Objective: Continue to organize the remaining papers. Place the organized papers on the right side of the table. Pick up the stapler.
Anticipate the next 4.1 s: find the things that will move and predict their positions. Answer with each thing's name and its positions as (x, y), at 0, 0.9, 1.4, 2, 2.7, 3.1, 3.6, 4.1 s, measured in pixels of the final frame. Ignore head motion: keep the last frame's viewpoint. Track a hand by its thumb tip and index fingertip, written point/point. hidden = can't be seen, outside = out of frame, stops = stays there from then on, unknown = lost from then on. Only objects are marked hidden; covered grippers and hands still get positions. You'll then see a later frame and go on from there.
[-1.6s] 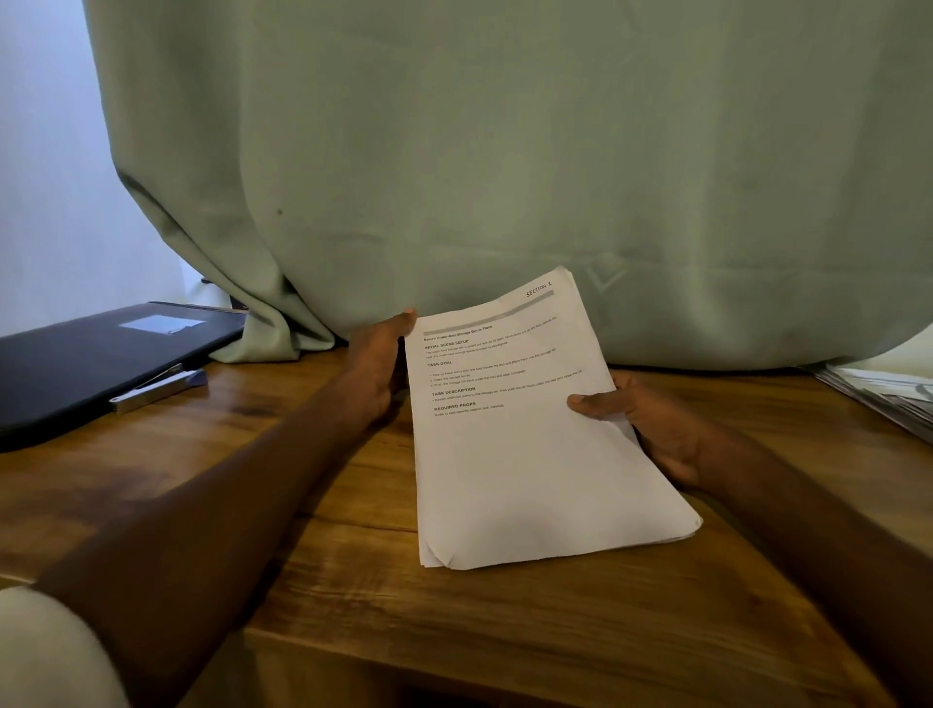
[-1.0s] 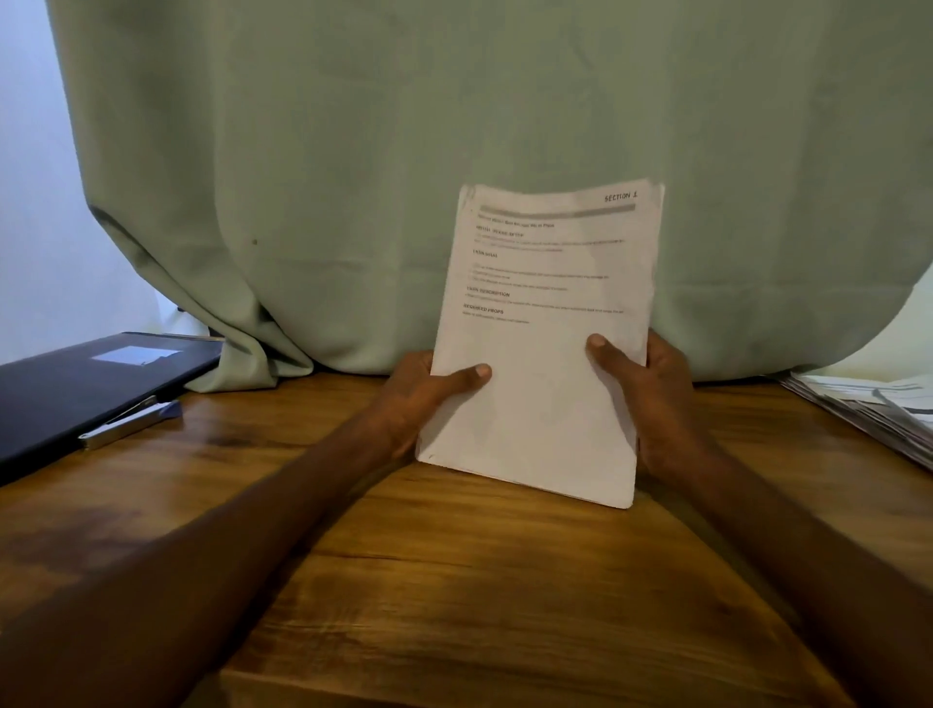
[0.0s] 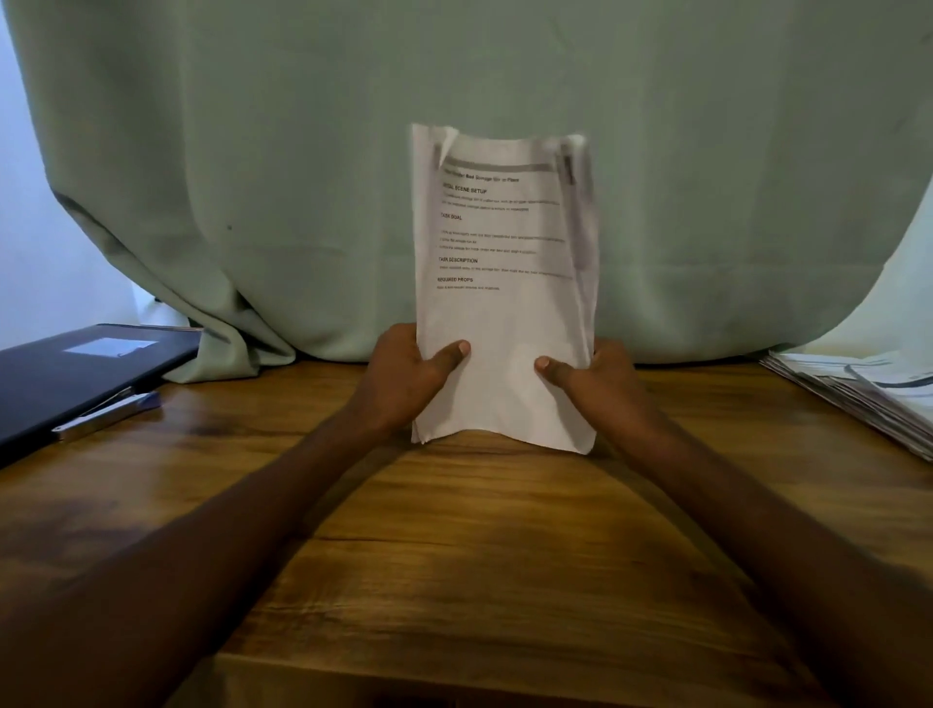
stack of printed papers: (504, 292) outside outside outside outside outside stops
left hand: (465, 334)/(455, 317) (732, 389)/(744, 369) outside outside outside (736, 403)/(709, 347) (341, 408)/(319, 365) (24, 423)/(11, 407)
right hand: (542, 348)/(554, 339) (911, 360)/(922, 353) outside outside outside (834, 391)/(827, 377) (454, 382)/(467, 362) (195, 413)/(182, 397)

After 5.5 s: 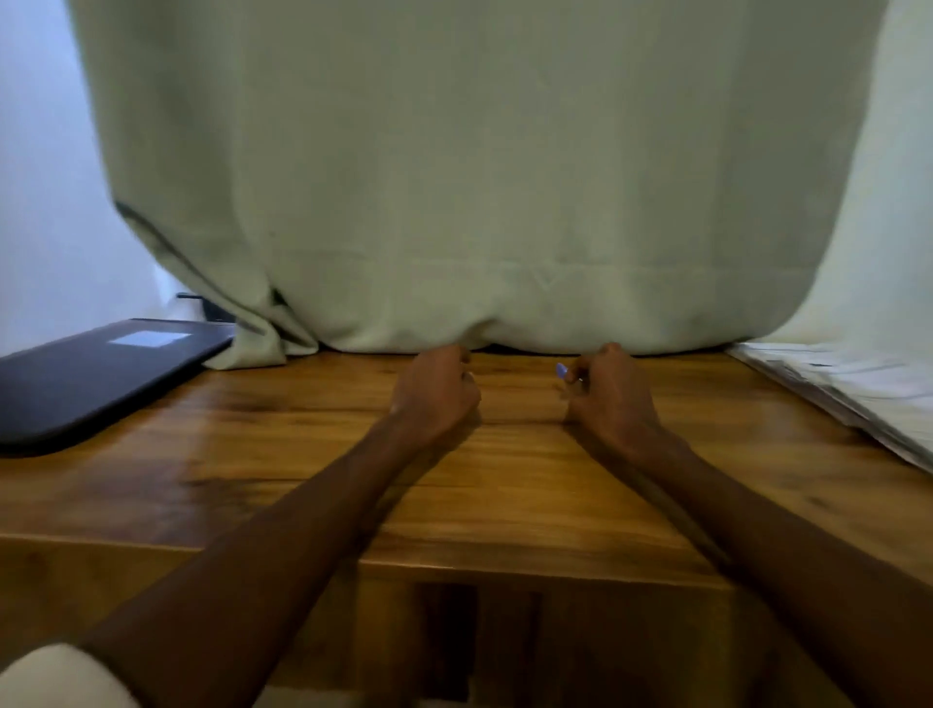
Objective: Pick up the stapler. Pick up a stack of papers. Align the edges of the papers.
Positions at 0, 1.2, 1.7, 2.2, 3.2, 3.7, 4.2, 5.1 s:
stack of printed papers: (867, 382) (867, 382) (867, 382) outside outside outside outside (864, 378)
small metal stapler with blue tip: (566, 375) (737, 427) (718, 417) stops
left hand: (467, 375)/(467, 356) (762, 370)/(760, 388) outside/(895, 444) outside (915, 451)/(885, 420) (868, 425)/(836, 422) (841, 429)/(814, 414) (767, 390)/(747, 371)
right hand: (572, 383)/(575, 392) (913, 355)/(889, 333) outside outside outside outside outside outside

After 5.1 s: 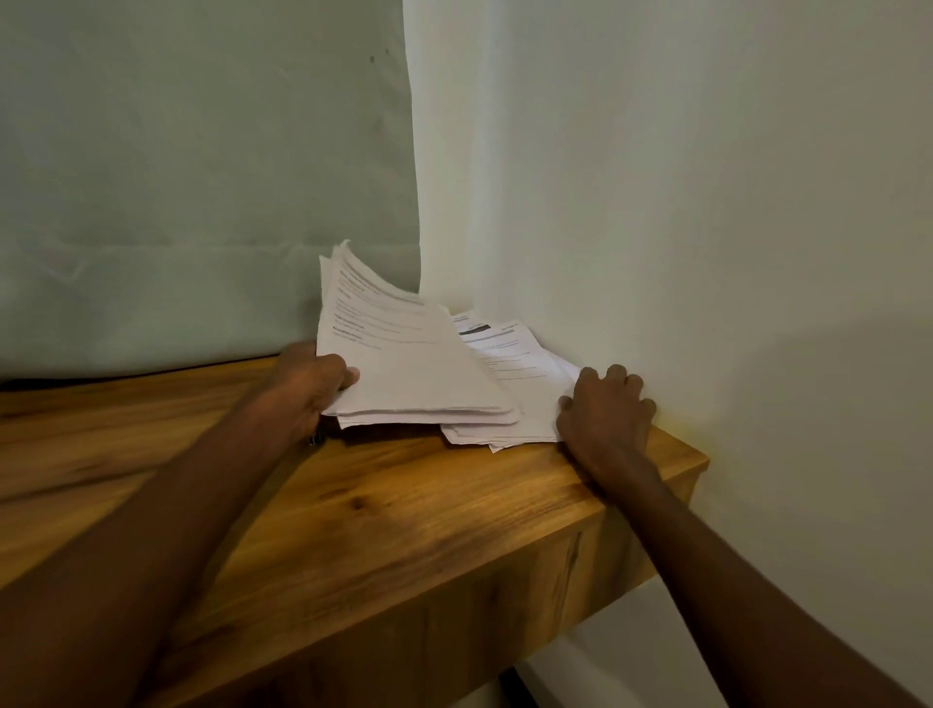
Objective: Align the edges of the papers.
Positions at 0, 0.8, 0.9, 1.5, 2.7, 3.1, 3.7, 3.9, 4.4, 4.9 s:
stack of printed papers: (405, 355) (71, 251) outside outside outside outside outside outside outside outside
left hand: (354, 377)/(344, 359) (64, 304)/(46, 258) outside outside outside outside outside outside outside outside
right hand: (570, 394)/(589, 383) (222, 273)/(250, 256) (144, 268)/(163, 247) (28, 285)/(35, 263) outside/(14, 327) outside/(22, 355) outside/(20, 378) outside/(30, 381) outside/(10, 391) (4, 393)/(41, 398)

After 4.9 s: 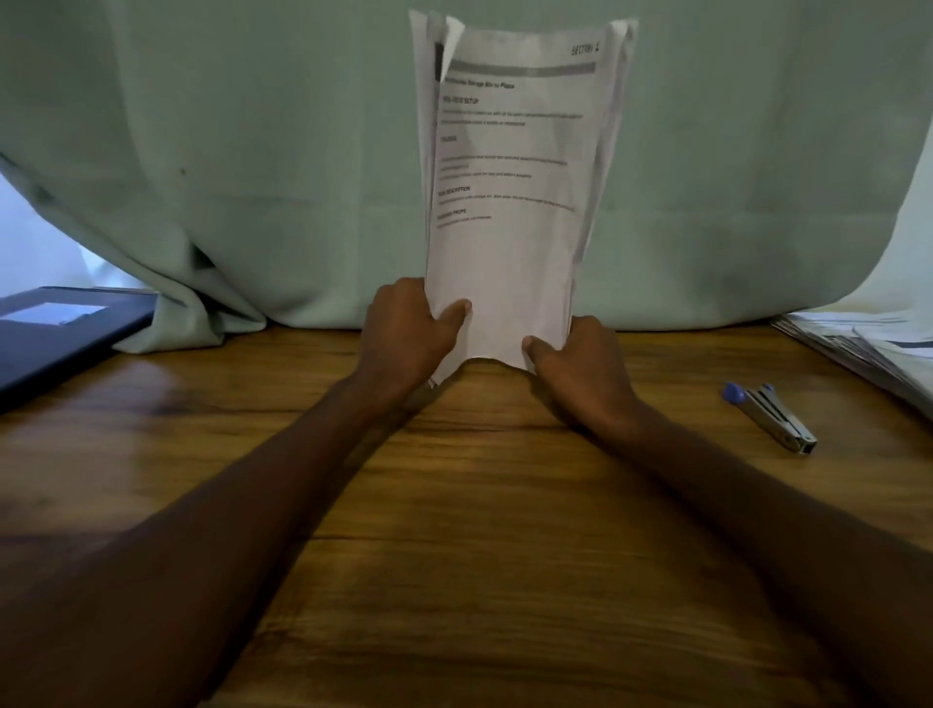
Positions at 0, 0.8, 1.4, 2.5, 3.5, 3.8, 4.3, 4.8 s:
stack of printed papers: (507, 201) (516, 317) (476, 395) (475, 404) (507, 396) (478, 337) (518, 176) (522, 232)
left hand: (466, 301)/(436, 291) (463, 374)/(476, 339) (385, 291)/(392, 305) (369, 290)/(379, 304) (471, 340)/(476, 326) (431, 284)/(434, 275) (477, 269)/(457, 244) (476, 296)/(457, 271)
right hand: (531, 335)/(542, 343) (565, 297)/(557, 306) (518, 360)/(505, 348) (518, 369)/(498, 354) (562, 305)/(549, 313) (523, 355)/(517, 337) (575, 242)/(581, 241) (542, 298)/(558, 288)

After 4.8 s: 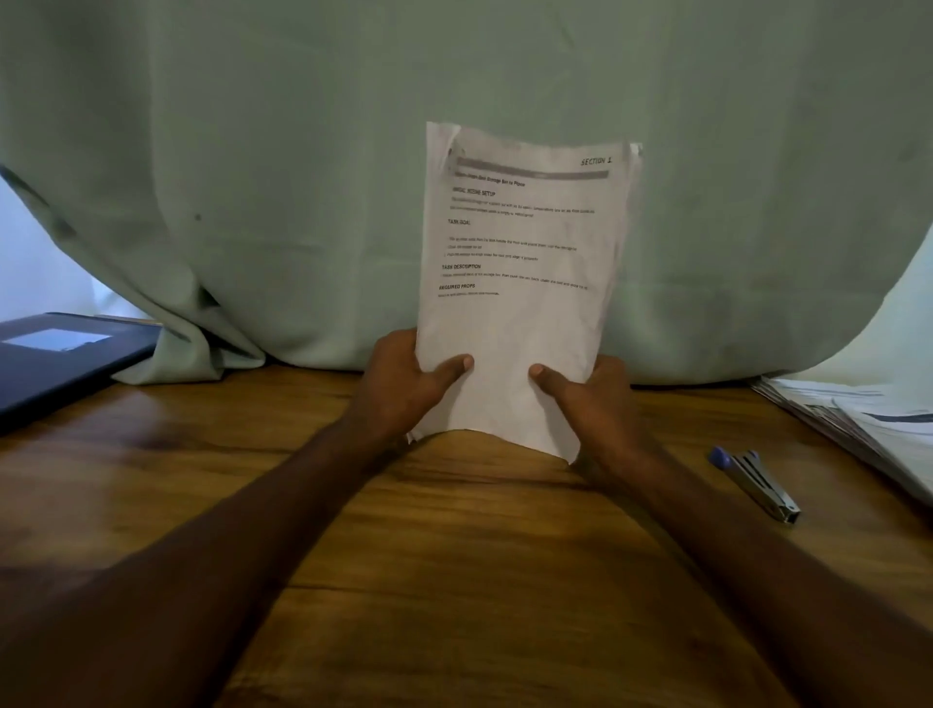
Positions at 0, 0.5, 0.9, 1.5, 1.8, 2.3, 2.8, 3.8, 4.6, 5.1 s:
stack of printed papers: (518, 292) (508, 291) (505, 291) (575, 274) (523, 282) (492, 332) (487, 314) (500, 331) (493, 331) (485, 327)
left hand: (472, 349)/(455, 324) (464, 354)/(448, 336) (463, 359)/(445, 345) (489, 336)/(495, 345) (472, 336)/(453, 317) (413, 325)/(393, 307) (417, 312)/(388, 301) (421, 332)/(412, 316) (433, 342)/(411, 324) (421, 367)/(413, 339)
right hand: (535, 355)/(550, 346) (524, 372)/(537, 369) (521, 380)/(546, 371) (526, 359)/(515, 355) (497, 367)/(497, 359) (578, 354)/(582, 333) (556, 343)/(568, 320) (534, 389)/(548, 348) (540, 393)/(560, 355) (573, 360)/(589, 360)

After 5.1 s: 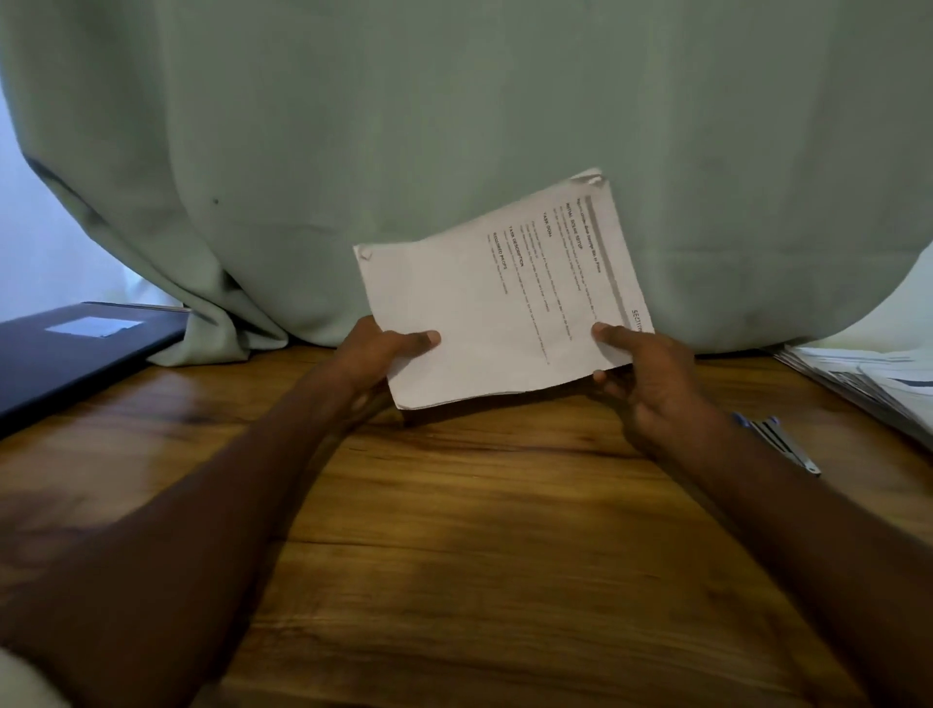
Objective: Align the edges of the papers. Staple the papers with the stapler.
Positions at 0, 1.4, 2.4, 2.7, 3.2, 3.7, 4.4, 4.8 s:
stack of printed papers: (503, 299) (501, 455) (507, 463) (506, 466) (480, 492) (504, 511) (507, 521) (508, 521)
small metal stapler with blue tip: (780, 442) (780, 442) (780, 442) (797, 463) (687, 324) (585, 342) (575, 370) (560, 376)
left hand: (442, 340)/(432, 314) (448, 329)/(455, 349) (488, 370)/(487, 367) (489, 368)/(491, 367) (498, 378)/(495, 373) (537, 399)/(538, 389) (546, 398)/(532, 401) (536, 396)/(532, 400)
right hand: (592, 330)/(607, 329) (560, 394)/(552, 371) (631, 365)/(675, 355) (723, 441)/(744, 421) (637, 292)/(642, 284) (569, 334)/(555, 341) (546, 387)/(534, 343) (540, 383)/(532, 357)

